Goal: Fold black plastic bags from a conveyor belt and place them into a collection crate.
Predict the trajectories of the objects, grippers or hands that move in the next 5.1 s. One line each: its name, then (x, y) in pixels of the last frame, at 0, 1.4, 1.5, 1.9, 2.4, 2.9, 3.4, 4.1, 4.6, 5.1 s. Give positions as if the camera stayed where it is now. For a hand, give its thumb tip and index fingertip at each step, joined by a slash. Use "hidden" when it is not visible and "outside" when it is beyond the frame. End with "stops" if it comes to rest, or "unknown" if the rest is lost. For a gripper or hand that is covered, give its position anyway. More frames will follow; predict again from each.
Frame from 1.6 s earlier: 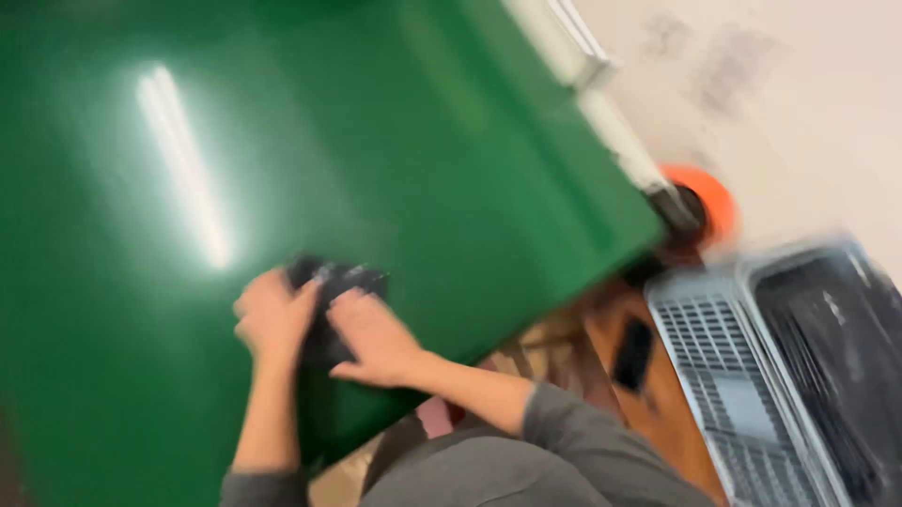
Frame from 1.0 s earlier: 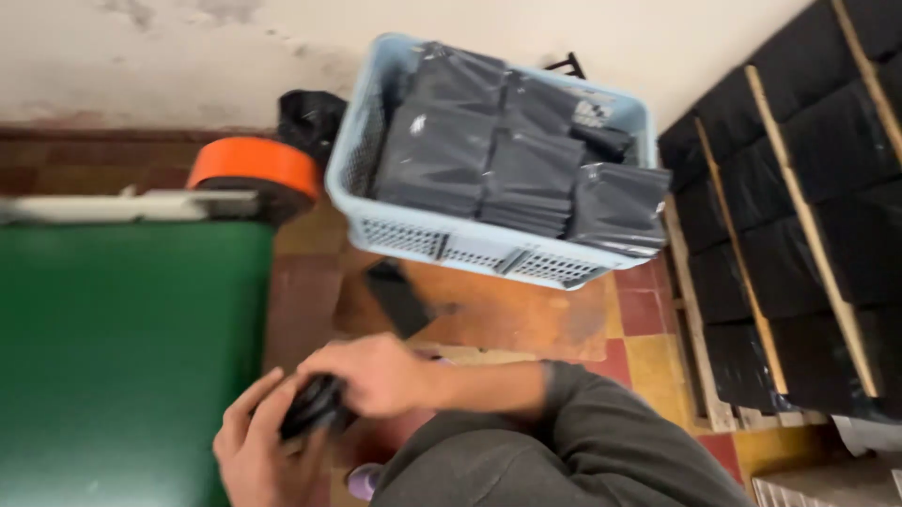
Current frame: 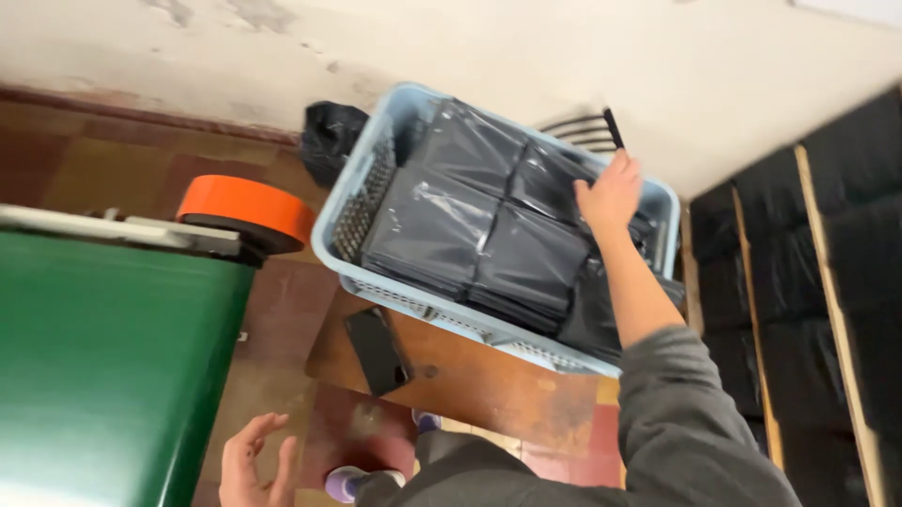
left hand: (294, 440)/(269, 418) outside outside outside outside outside outside outside outside outside
right hand: (578, 181)/(609, 157) outside outside outside outside outside outside outside outside outside

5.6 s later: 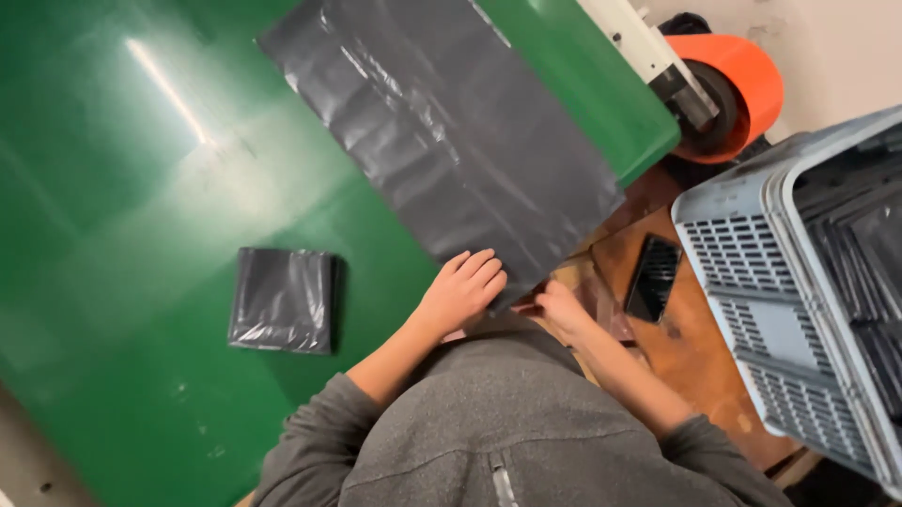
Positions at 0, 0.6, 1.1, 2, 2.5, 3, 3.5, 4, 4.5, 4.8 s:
black plastic bag: (285, 300) (285, 300) (285, 300) (285, 300) (285, 300) (285, 300) (285, 300) (285, 300) (288, 376) (301, 412)
black plastic bag: (440, 141) (452, 152) (408, 168) (421, 191) (431, 203) (483, 201) (496, 196) (313, 326) (320, 323) (320, 363)
left hand: (491, 298)/(503, 274) (492, 296)/(504, 273) (237, 147)/(292, 138) (298, 219)/(349, 190) (419, 280)/(397, 255) (452, 186)/(455, 219) (468, 180)/(451, 171) (265, 345)/(240, 346) (287, 319)/(257, 316) (295, 345)/(278, 337)
right hand: (529, 300)/(516, 283) (596, 247)/(607, 213) (446, 86)/(456, 65) (473, 132)/(464, 123) (497, 214)/(475, 196) (497, 250)/(486, 242) (523, 212)/(498, 209) (362, 323)/(355, 300) (350, 334)/(357, 311) (352, 364)/(357, 309)

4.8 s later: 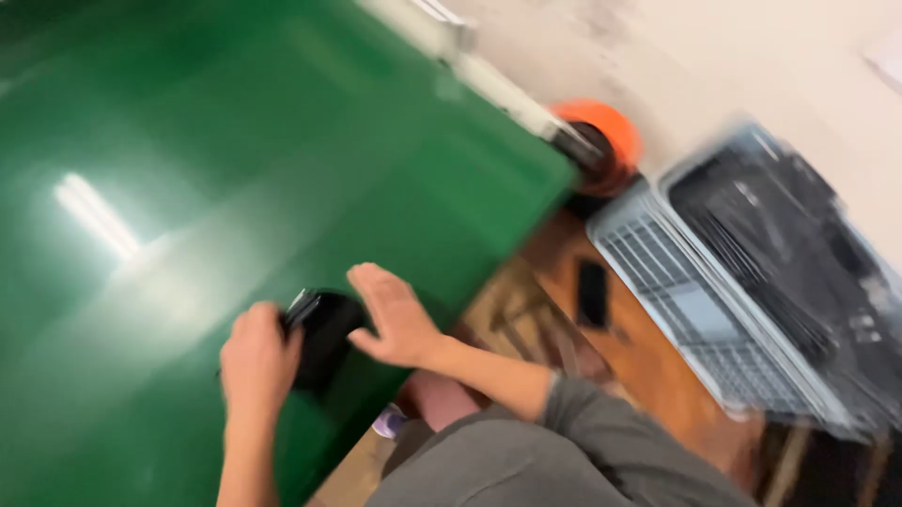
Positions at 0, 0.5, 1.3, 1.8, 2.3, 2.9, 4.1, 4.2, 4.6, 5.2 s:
black plastic bag: (318, 342) (812, 349) (888, 241) (880, 242) outside hidden hidden hidden hidden hidden
black plastic bag: (323, 334) (795, 343) (882, 240) (878, 241) outside hidden hidden hidden hidden hidden
black plastic bag: hidden hidden hidden hidden (68, 291) (68, 291) (155, 240) (142, 230) (158, 228) (161, 236)
left hand: (294, 325)/(276, 318) (760, 349)/(789, 318) (855, 255)/outside (826, 256)/(879, 249) (859, 307)/(874, 269) outside (99, 359)/(96, 342) (17, 281)/(12, 268) outside outside/(75, 229)
right hand: (354, 333)/(353, 273) (753, 358)/(758, 328) (875, 259)/(863, 260) (845, 298)/(845, 284) outside (336, 410)/(306, 392) (295, 213)/(283, 208) (240, 155)/(234, 147) (130, 121)/(121, 100) (201, 172)/(186, 163)

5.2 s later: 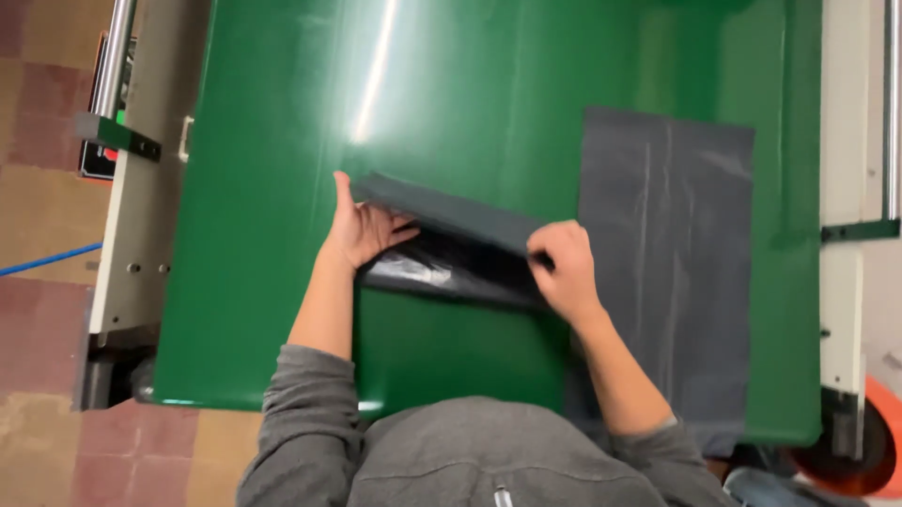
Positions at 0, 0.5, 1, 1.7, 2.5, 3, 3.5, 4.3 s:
black plastic bag: (454, 246) (470, 271) (501, 302) (506, 303) (434, 313) stops
black plastic bag: (665, 275) (665, 275) (665, 275) (665, 275) (615, 345) (579, 300) (572, 309) (577, 343)
left hand: (336, 170)/(409, 180) (399, 320)/(405, 297) (482, 310)/(467, 326) (531, 342)/(520, 312) outside (568, 243)/(559, 243) (549, 252)/(535, 250) (544, 356)/(538, 336)
right hand: (534, 257)/(535, 251) (529, 337)/(524, 322) (475, 370)/(471, 352) (547, 477)/(534, 482) outside (776, 257)/(751, 248) (698, 254)/(708, 231) (713, 449)/(714, 444)

